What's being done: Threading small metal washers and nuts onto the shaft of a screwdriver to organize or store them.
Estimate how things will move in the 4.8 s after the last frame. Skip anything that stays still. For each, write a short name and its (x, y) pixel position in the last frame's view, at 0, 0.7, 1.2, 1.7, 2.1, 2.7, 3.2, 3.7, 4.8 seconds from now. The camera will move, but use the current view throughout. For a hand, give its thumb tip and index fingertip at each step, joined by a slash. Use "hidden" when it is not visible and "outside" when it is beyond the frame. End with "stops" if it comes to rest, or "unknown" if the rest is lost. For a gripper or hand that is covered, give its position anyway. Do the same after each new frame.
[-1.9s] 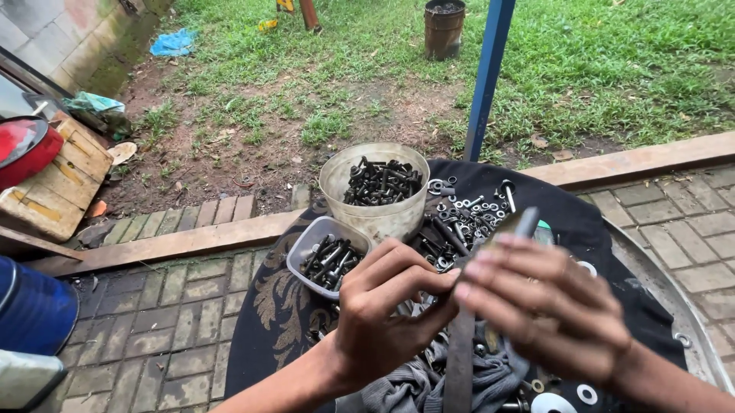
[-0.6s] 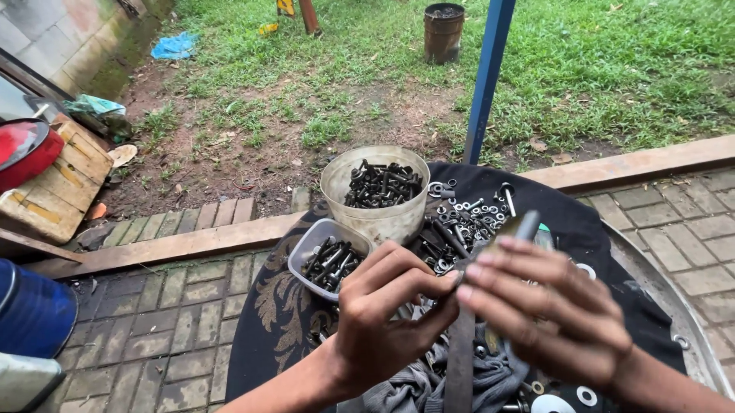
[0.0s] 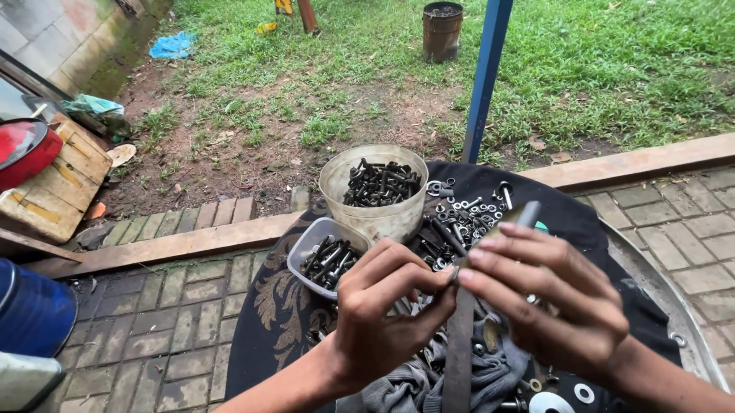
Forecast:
folded gray and olive sandpaper: (503, 239) (494, 263) (485, 263) (487, 266) (487, 267) (485, 267) (483, 267) (483, 262) (500, 236)
left hand: (452, 285)/(444, 288) (459, 291)/(455, 279) (457, 291)/(457, 274) (459, 289)/(461, 266) (462, 290)/(457, 269) (456, 285)/(448, 266) (451, 280)/(448, 260) (441, 274)/(441, 260) (451, 285)/(452, 271)
right hand: (478, 284)/(463, 279) (487, 269)/(482, 259) (484, 274)/(477, 265) (484, 278)/(481, 268) (483, 280)/(483, 267) (482, 279)/(481, 269) (482, 280)/(480, 270) (486, 279)/(483, 269) (487, 301)/(467, 290)

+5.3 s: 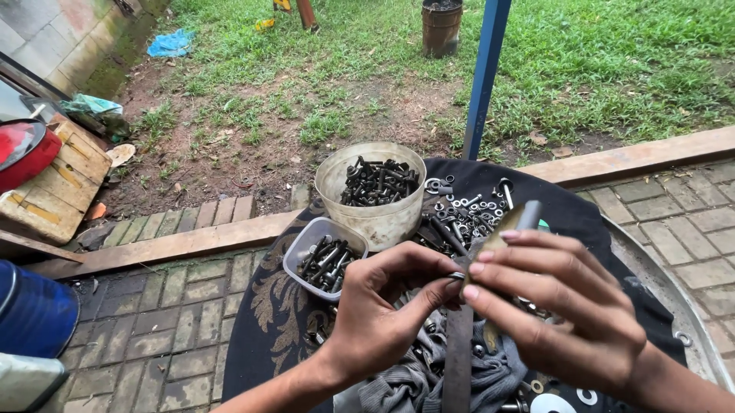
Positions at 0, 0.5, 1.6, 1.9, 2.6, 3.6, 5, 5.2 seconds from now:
folded gray and olive sandpaper: (505, 236) (503, 244) (511, 241) (515, 235) (523, 230) (512, 249) (491, 260) (487, 262)
small metal washer: (456, 276) (458, 278) (460, 294) (464, 290) (461, 289) (464, 287) (459, 296) hidden
left hand: (457, 292)/(458, 275) (457, 294)/(462, 275) (465, 307)/(464, 289) (463, 303)/(463, 286) (458, 295)/(456, 282) (465, 303)/(459, 291) (468, 316)/(454, 316) (469, 314)/(449, 317)
right hand: (473, 313)/(465, 301) (475, 331)/(463, 317) (481, 312)/(473, 309) (490, 302)/(479, 293) (506, 269)/(505, 267) (487, 325)/(471, 316) (487, 356)/(466, 330) (489, 335)/(465, 322)

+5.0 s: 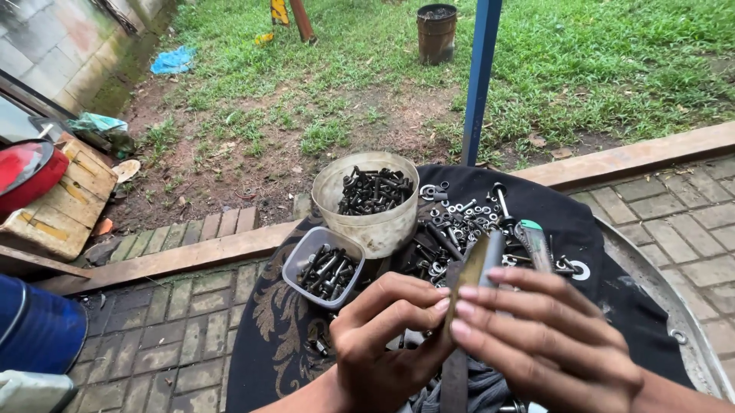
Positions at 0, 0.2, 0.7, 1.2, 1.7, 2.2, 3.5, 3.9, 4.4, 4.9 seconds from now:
folded gray and olive sandpaper: (478, 264) (473, 266) (488, 252) (487, 254) (488, 261) (491, 259) (488, 261) (485, 271) (487, 261) (489, 262)
left hand: (458, 320)/(443, 320) (459, 317)/(439, 321) (458, 316)/(445, 314) (457, 320)/(443, 322) (460, 325)/(445, 325) (457, 324)/(442, 326) (456, 324)/(439, 329) (458, 332)/(442, 329) (456, 330)/(444, 332) (461, 335)/(443, 339)
right hand: (476, 359)/(455, 333) (478, 337)/(454, 326) (475, 316)/(465, 312) (467, 326)/(456, 323) (475, 352)/(460, 341) (475, 339)/(461, 325) (467, 341)/(453, 327) (467, 366)/(448, 347) (473, 327)/(462, 318) (476, 352)/(463, 334)

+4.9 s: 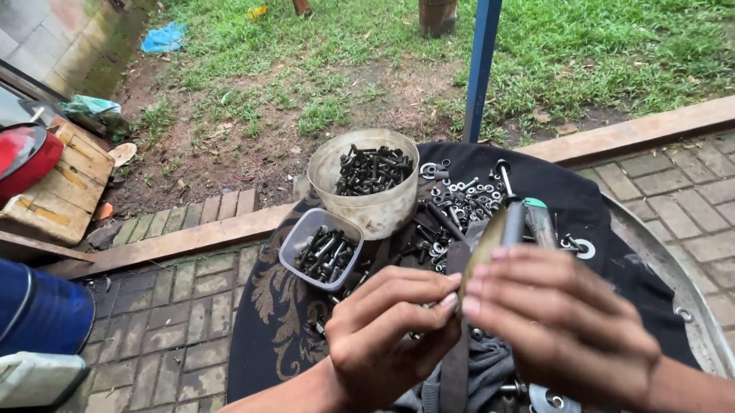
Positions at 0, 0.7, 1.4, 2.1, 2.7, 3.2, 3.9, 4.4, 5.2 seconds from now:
folded gray and olive sandpaper: (494, 239) (494, 244) (487, 241) (501, 257) (513, 267) (499, 246) (480, 243) (497, 222) (495, 221)
small metal washer: hidden hidden (459, 273) (459, 276) (459, 275) (445, 263) (457, 271) (459, 276) (459, 282)
left hand: (463, 314)/(445, 318) (467, 312)/(447, 313) (459, 279)/(452, 266) (455, 285)/(456, 266) (461, 282)/(447, 265) (448, 276)/(434, 257) (453, 290)/(450, 267) (452, 292)/(452, 275) (455, 294)/(450, 283)
right hand: (478, 331)/(465, 313) (480, 348)/(461, 327) (483, 288)/(479, 278) (495, 280)/(508, 261) (485, 285)/(496, 253) (488, 274)/(482, 219) (479, 283)/(482, 272) (491, 286)/(477, 277) (491, 295)/(476, 283)

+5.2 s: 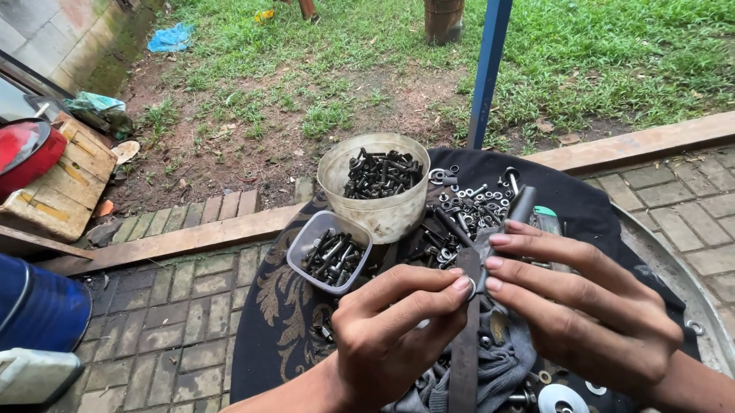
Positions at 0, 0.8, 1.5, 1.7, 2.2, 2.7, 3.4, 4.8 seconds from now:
folded gray and olive sandpaper: (508, 227) (500, 247) (501, 254) (500, 251) (499, 264) (501, 262) (496, 265) (492, 261)
small metal washer: (470, 288) (472, 292) (466, 295) (465, 296) (466, 298) (471, 304) (473, 308) (474, 312)
left hand: (465, 301)/(461, 289) (469, 308)/(465, 298) (471, 308)/(458, 304) (467, 308)/(455, 303) (467, 309)/(457, 302) (472, 317)/(462, 311) (473, 328)/(466, 315) (470, 326)/(466, 319)
right hand: (503, 302)/(488, 290) (498, 340)/(478, 322) (505, 352)/(481, 329) (504, 340)/(485, 322) (501, 363)/(479, 346) (503, 358)/(484, 340) (506, 354)/(488, 331) (502, 332)/(491, 321)

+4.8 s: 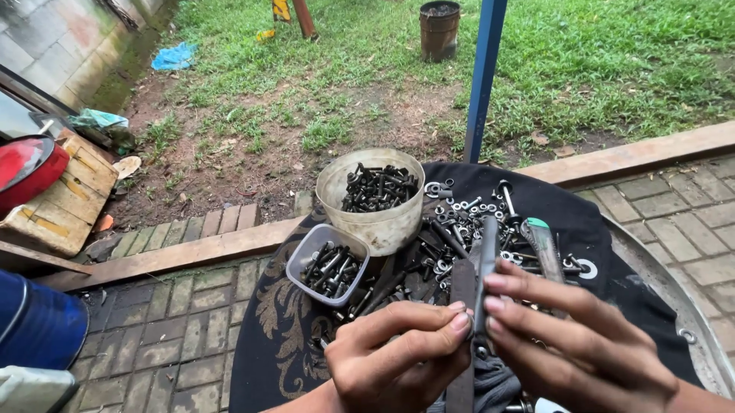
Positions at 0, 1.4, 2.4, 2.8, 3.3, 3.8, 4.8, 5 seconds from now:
folded gray and olive sandpaper: (486, 273) (497, 272) (489, 258) (491, 255) (488, 254) (482, 261) (476, 247) (480, 242)
small metal washer: (469, 322) (453, 298) (455, 270) (447, 272) (459, 272) (466, 276) (466, 297) (465, 300)
left hand: (465, 337)/(461, 330) (453, 302)/(434, 292) (459, 289)/(456, 276) (458, 287)/(448, 277) (464, 293)/(455, 279) (466, 296)/(459, 279) (461, 305)/(457, 289) (460, 306)/(460, 291)
right hand: (497, 343)/(485, 332) (494, 297)/(508, 285) (499, 273)/(512, 260) (499, 273)/(506, 254) (495, 272)/(498, 255) (484, 278)/(485, 261) (483, 308)/(479, 306) (491, 307)/(481, 301)

